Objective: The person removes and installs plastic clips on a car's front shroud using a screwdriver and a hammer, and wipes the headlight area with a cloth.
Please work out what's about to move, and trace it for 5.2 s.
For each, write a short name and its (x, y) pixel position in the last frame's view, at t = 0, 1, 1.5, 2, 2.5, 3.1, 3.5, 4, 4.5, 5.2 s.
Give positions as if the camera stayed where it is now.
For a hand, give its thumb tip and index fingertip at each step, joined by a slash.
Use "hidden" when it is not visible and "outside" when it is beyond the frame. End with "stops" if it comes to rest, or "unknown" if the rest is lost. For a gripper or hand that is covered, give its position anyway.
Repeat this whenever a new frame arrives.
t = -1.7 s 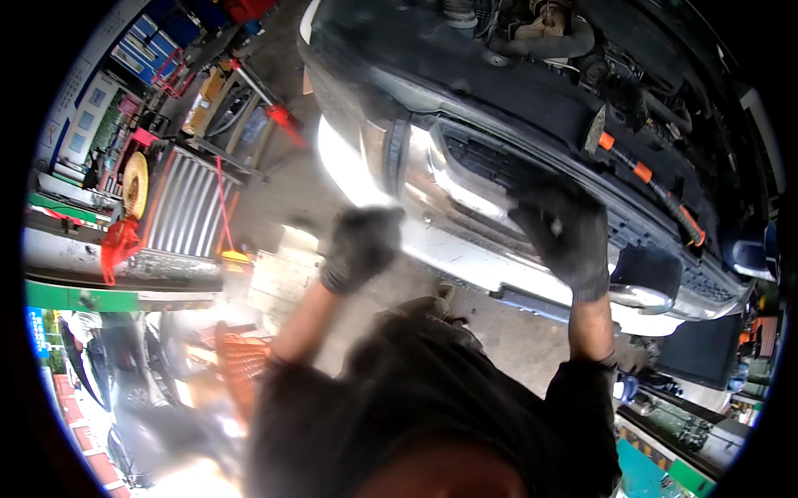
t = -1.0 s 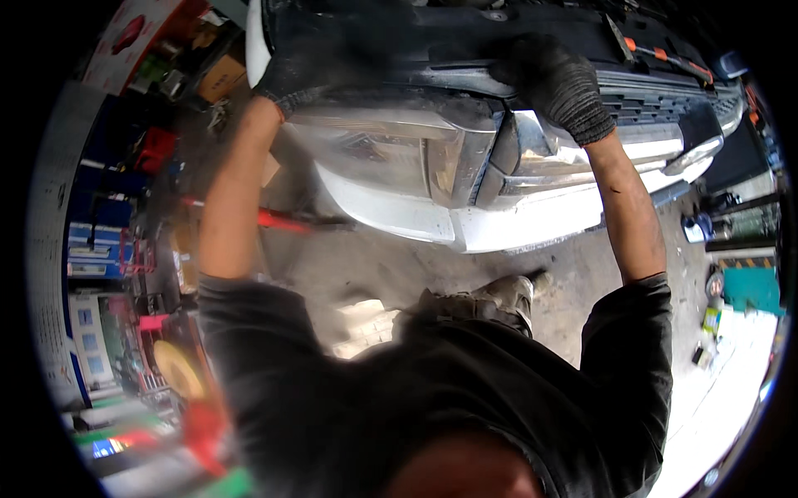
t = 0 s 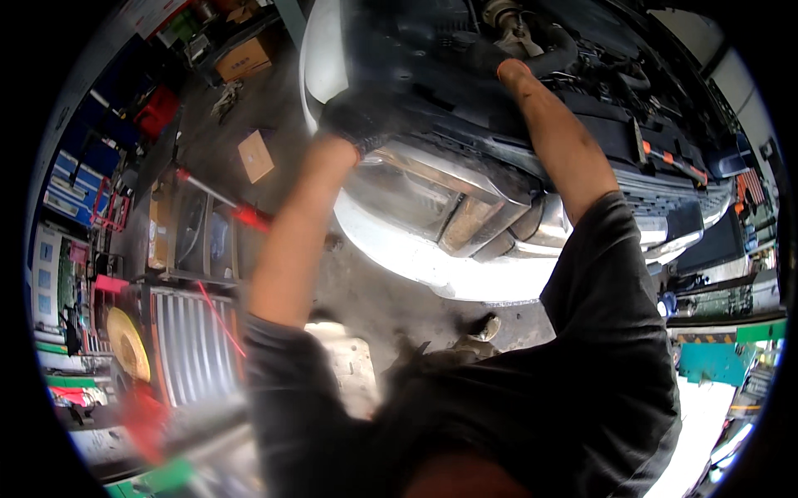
left hand: (416, 123)/(393, 103) (409, 100)/(395, 92) (401, 90)/(398, 96) (356, 131)/(373, 101) (358, 116)/(361, 113) (364, 140)/(379, 105) (359, 141)/(373, 105) (363, 133)/(363, 123) (380, 111)/(385, 96) (378, 96)/(387, 83)
right hand: (446, 50)/(439, 40) (458, 17)/(471, 15) (468, 42)/(472, 32) (462, 45)/(461, 39) (470, 28)/(473, 26) (474, 51)/(474, 45) (447, 46)/(455, 37) (383, 154)/(405, 105) (385, 148)/(400, 120) (522, 160)/(512, 129)

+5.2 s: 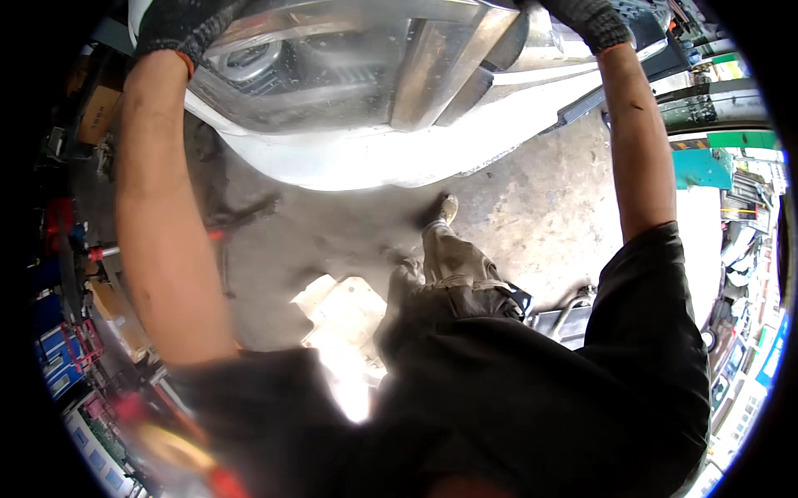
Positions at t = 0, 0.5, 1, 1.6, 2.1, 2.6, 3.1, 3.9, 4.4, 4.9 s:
right hand: outside outside outside outside outside outside (329, 34)/outside (327, 21)/outside (327, 22)/outside outside

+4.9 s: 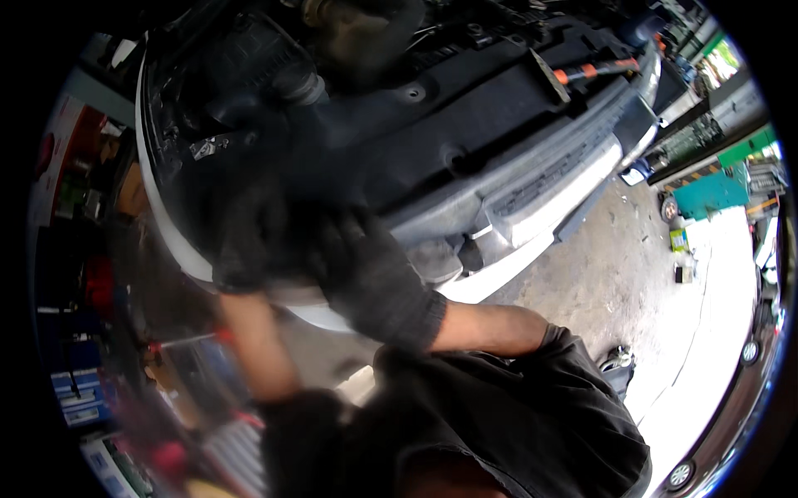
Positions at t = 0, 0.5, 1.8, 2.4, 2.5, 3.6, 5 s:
black plastic push clip: hidden hidden hidden (332, 70) (300, 85) (219, 136) hidden
left hand: (267, 198)/(262, 176) (278, 194)/(273, 169) (274, 148)/(271, 132) (251, 220)/(255, 212) (254, 217)/(255, 214) (298, 234)/(294, 224) (257, 184)/(223, 150)
right hand: (325, 278)/(317, 242) (293, 179)/(261, 166) (234, 190)/(223, 168) (378, 89)/(367, 87) (357, 99)/(347, 96) (266, 145)/(261, 138) (234, 161)/(219, 165)

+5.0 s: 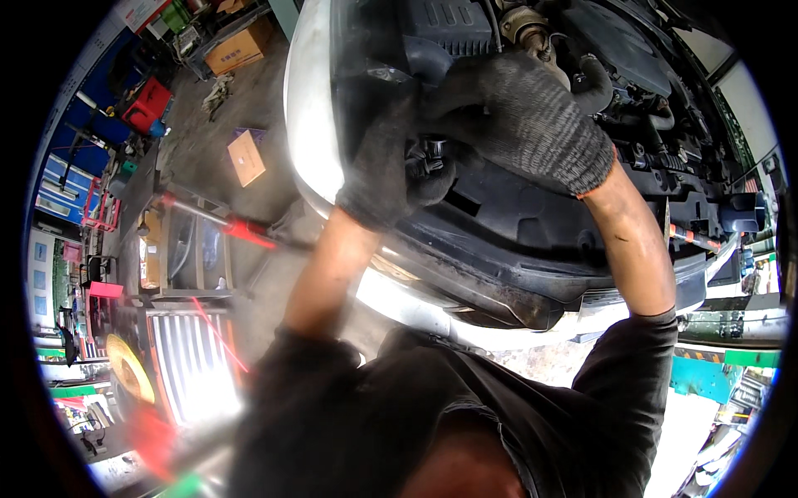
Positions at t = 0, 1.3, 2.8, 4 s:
hammer with orange and black handle: (692, 237) (692, 237) (604, 104) (505, 103)
left hand: (451, 156)/(434, 98) (477, 168)/(474, 186) (482, 165)/(485, 175) (476, 165)/(475, 185)
right hand: (454, 123)/(437, 113) (436, 96)/(427, 93) (606, 132)/(614, 113) (521, 128)/(514, 105)

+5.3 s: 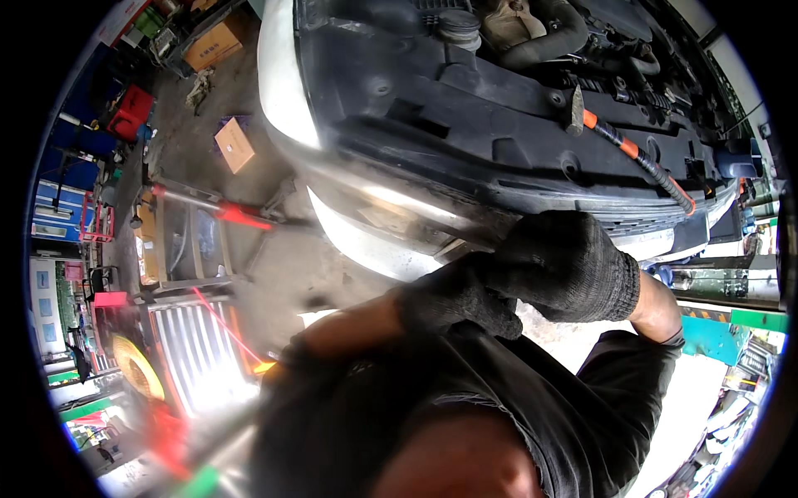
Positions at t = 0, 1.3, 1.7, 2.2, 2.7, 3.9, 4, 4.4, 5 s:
hammer with orange and black handle: (626, 146) (626, 146) (626, 146) (626, 146) (623, 142) (463, 27) (457, 85) (546, 115) (544, 132)
left hand: (514, 332)/(519, 310) (443, 218)/(453, 222) (446, 236)/(452, 230) (441, 230)/(452, 225) (388, 184)/(411, 133) (395, 203)/(411, 126) (395, 205)/(410, 127) (412, 215)/(418, 147) (357, 187)/(439, 190)
right hand: (514, 288)/(493, 273) (394, 86)/(385, 83) (394, 88)/(402, 70) (387, 88)/(385, 73) (623, 157)/(621, 123) (486, 65)/(470, 43) (479, 85)/(459, 62) (547, 126)/(538, 97) (472, 210)/(450, 182)

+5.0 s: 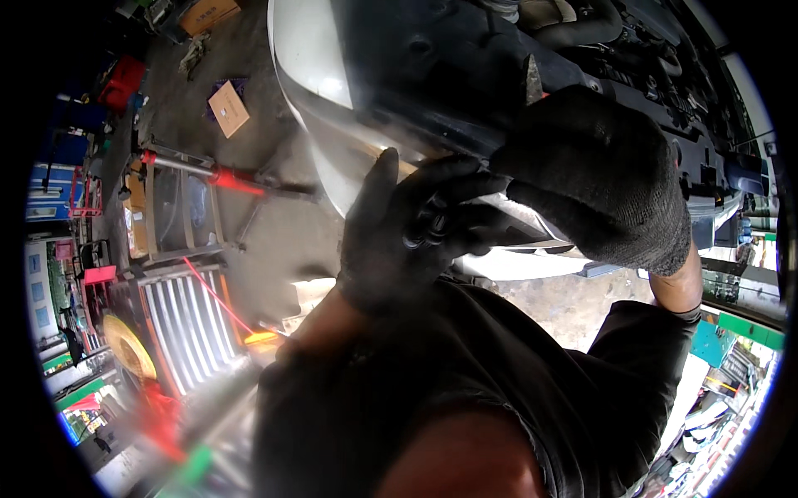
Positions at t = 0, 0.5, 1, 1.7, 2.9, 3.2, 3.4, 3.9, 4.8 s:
hammer with orange and black handle: (535, 82) (535, 82) (535, 82) (535, 82) (591, 95) outside outside outside (682, 110)
left hand: (392, 153)/(485, 165) (432, 195)/(472, 166) (444, 180)/(476, 171) (442, 189)/(466, 167) (397, 126)/(402, 81) (407, 124)/(417, 78) (409, 124)/(419, 78) (408, 123)/(421, 84) (374, 263)/(382, 251)
right hand: (526, 193)/(513, 160) (468, 215)/(457, 199) (471, 32)/(460, 32) (438, 46)/(437, 38) (590, 119)/(588, 81) (615, 22)/outside (537, 31)/outside (523, 41)/(502, 9) (664, 115)/(675, 94)

